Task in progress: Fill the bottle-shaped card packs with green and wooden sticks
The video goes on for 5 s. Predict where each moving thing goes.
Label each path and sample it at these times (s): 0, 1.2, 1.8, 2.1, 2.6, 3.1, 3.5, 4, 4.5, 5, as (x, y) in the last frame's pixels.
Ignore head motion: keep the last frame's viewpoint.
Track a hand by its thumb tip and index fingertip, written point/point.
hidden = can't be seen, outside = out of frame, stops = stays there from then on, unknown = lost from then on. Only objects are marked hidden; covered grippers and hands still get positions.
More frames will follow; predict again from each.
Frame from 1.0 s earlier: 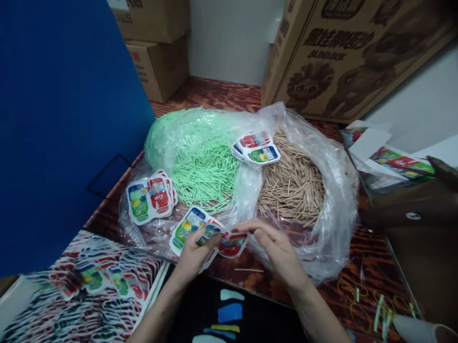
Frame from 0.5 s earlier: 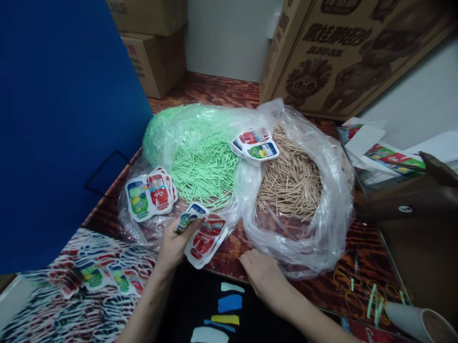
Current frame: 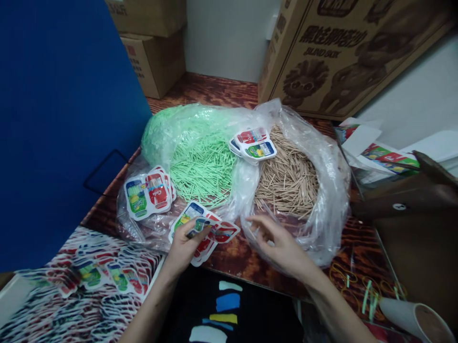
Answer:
bottle-shaped card pack: (213, 229) (177, 211) (142, 196) stops
bottle-shaped card pack: (192, 229) (192, 229) (192, 229) (192, 229) (192, 229) (192, 229) (192, 229) (200, 233) (199, 231) (197, 227)
bunch of green sticks: hidden hidden hidden hidden (215, 170) (214, 170) (214, 199) (234, 232) (237, 240) (238, 239)
left hand: (209, 228)/(209, 231) (172, 209)/(171, 206) (134, 194)/(115, 185) (131, 199)/(119, 189) (181, 192)/(181, 185) (202, 182)/(201, 177) (202, 179)/(199, 164) (196, 212)/(200, 208) (192, 221)/(189, 207) (187, 218)/(186, 223)
right hand: (258, 238)/(245, 222) (224, 196)/(218, 199) (195, 188)/(202, 185) (207, 183)/(205, 182) (214, 171)/(214, 176) (213, 174)/(214, 175) (206, 197)/(209, 201) (230, 233)/(226, 238) (233, 238)/(227, 243) (233, 237)/(226, 241)

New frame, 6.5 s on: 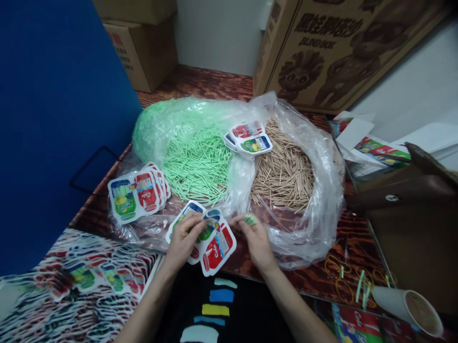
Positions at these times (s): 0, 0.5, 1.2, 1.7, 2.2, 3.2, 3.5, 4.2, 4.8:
bottle-shaped card pack: (213, 242) (225, 244) (228, 227) (231, 231) (243, 232) (224, 227) (225, 229) (237, 200) (224, 195)
bunch of green sticks: (248, 220) (235, 204) (227, 219) hidden hidden hidden hidden hidden hidden
bunch of wooden sticks: hidden hidden hidden hidden hidden hidden (297, 181) (259, 213) (272, 201)
left hand: (205, 222)/(209, 225) (220, 222)/(223, 226) (222, 218)/(223, 217) (231, 225)/(229, 231) (247, 227)/(245, 228) (233, 225)/(227, 227) (234, 227)/(229, 227) (248, 201)/(247, 194) (239, 196)/(237, 191)
right hand: (239, 218)/(236, 220) (229, 201)/(222, 205) (238, 219)/(227, 219) (246, 221)/(248, 230) (252, 215)/(257, 230) (297, 184)/(296, 183) (296, 180)/(292, 183) (259, 214)/(257, 216) (268, 205)/(265, 206)

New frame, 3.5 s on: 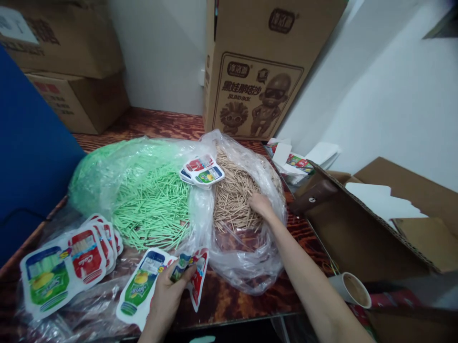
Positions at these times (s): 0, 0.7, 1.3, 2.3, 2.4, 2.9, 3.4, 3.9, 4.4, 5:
bottle-shaped card pack: (192, 271) (199, 234) (185, 233) (183, 255) (184, 255) (193, 261) (196, 266) (196, 269) stops
bunch of wooden sticks: (250, 200) (221, 242) (229, 227) (230, 242) (231, 244) (231, 245) (234, 229) (232, 216) (227, 236) (218, 241)
left hand: (198, 267)/(194, 268) (205, 235)/(206, 227) (196, 233)/(195, 227) (192, 253)/(190, 246) (193, 253)/(191, 247) (197, 260)/(194, 262) (201, 266)/(198, 266) (200, 267)/(198, 269) stops
right hand: (249, 200)/(247, 203) (219, 245)/(220, 246) (226, 232)/(225, 234) (224, 243)/(220, 247) (225, 243)/(220, 247) (224, 243)/(220, 247) (237, 224)/(235, 228) (238, 216)/(231, 216) (228, 233)/(226, 234) (218, 229)/(218, 232)

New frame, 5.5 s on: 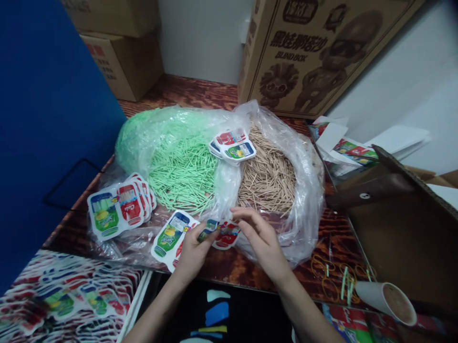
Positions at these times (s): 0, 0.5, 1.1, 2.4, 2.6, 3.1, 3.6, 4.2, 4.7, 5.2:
bottle-shaped card pack: (219, 232) (211, 229) (142, 218) (116, 209) stops
bunch of green sticks: hidden hidden hidden hidden (201, 181) (203, 193) (198, 201) (205, 191) (216, 197) (218, 238)
left hand: (218, 231)/(219, 231) (209, 225)/(209, 228) (133, 214)/(132, 212) (114, 213)/(95, 202) (141, 208)/(137, 198) (188, 180)/(187, 178) (197, 175)/(204, 180) (190, 184)/(190, 174) (187, 199)/(190, 207) (187, 218)/(190, 210)
right hand: (241, 222)/(233, 216) (230, 221)/(223, 224) (210, 204)/(205, 207) (197, 193)/(196, 192) (199, 180)/(200, 185) (194, 183)/(199, 190) (191, 198)/(193, 199) (198, 194)/(199, 192) (209, 192)/(210, 195) (211, 238)/(207, 243)

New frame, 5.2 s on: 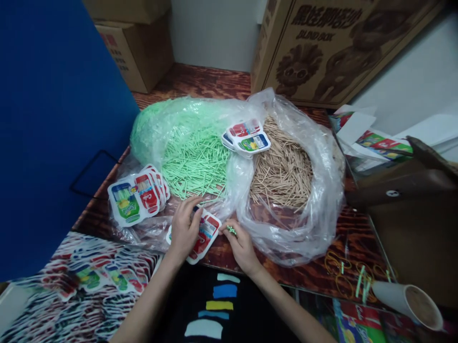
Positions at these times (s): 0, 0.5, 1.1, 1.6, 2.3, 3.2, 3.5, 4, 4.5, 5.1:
bottle-shaped card pack: (197, 233) (196, 232) (194, 229) (193, 226) (223, 239) (229, 230) (230, 224) (228, 221) (234, 228) (234, 240)
bunch of green sticks: (231, 230) (231, 232) (232, 230) (232, 230) (249, 199) (227, 206) hidden hidden hidden hidden
left hand: (200, 209)/(204, 202) (190, 218)/(185, 207) (183, 214)/(181, 218) (177, 215)/(181, 211) (210, 220)/(215, 220) (217, 210)/(221, 208) (219, 213)/(218, 210) (228, 223)/(231, 223) (222, 218)/(226, 227) (234, 244)/(233, 238)
right hand: (224, 230)/(220, 234) (225, 230)/(220, 235) (225, 229)/(219, 234) (226, 229)/(219, 233) (250, 190)/(245, 193) (233, 216)/(226, 206) (237, 215)/(228, 212) (234, 223)/(225, 220) (235, 220)/(226, 216) (243, 222)/(233, 222)

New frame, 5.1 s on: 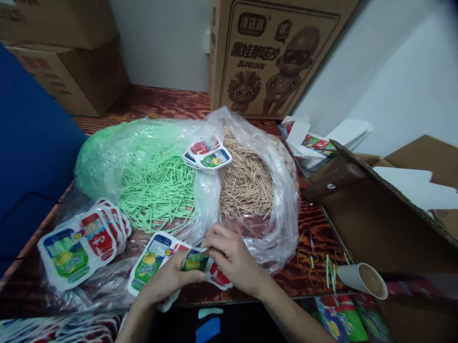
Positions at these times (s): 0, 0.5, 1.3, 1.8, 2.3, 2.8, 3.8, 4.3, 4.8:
bottle-shaped card pack: (208, 267) (215, 257) (201, 252) (197, 255) (195, 254) (195, 253) (193, 251) (190, 249) (196, 253)
bunch of wooden sticks: hidden hidden hidden hidden (249, 175) (240, 206) (233, 229) stops
left hand: (206, 273)/(205, 266) (218, 263)/(216, 255) (204, 249)/(206, 252) (201, 253)/(202, 251) (200, 253)/(200, 251) (200, 253)/(199, 251) (198, 252)/(197, 250) (195, 250)/(194, 246) (200, 252)/(201, 247)
right hand: (210, 248)/(199, 251) (214, 242)/(224, 254) (229, 196)/(227, 196) (231, 197)/(229, 197) (247, 170)/(249, 174) (236, 198)/(236, 196) (229, 228)/(223, 231) stops

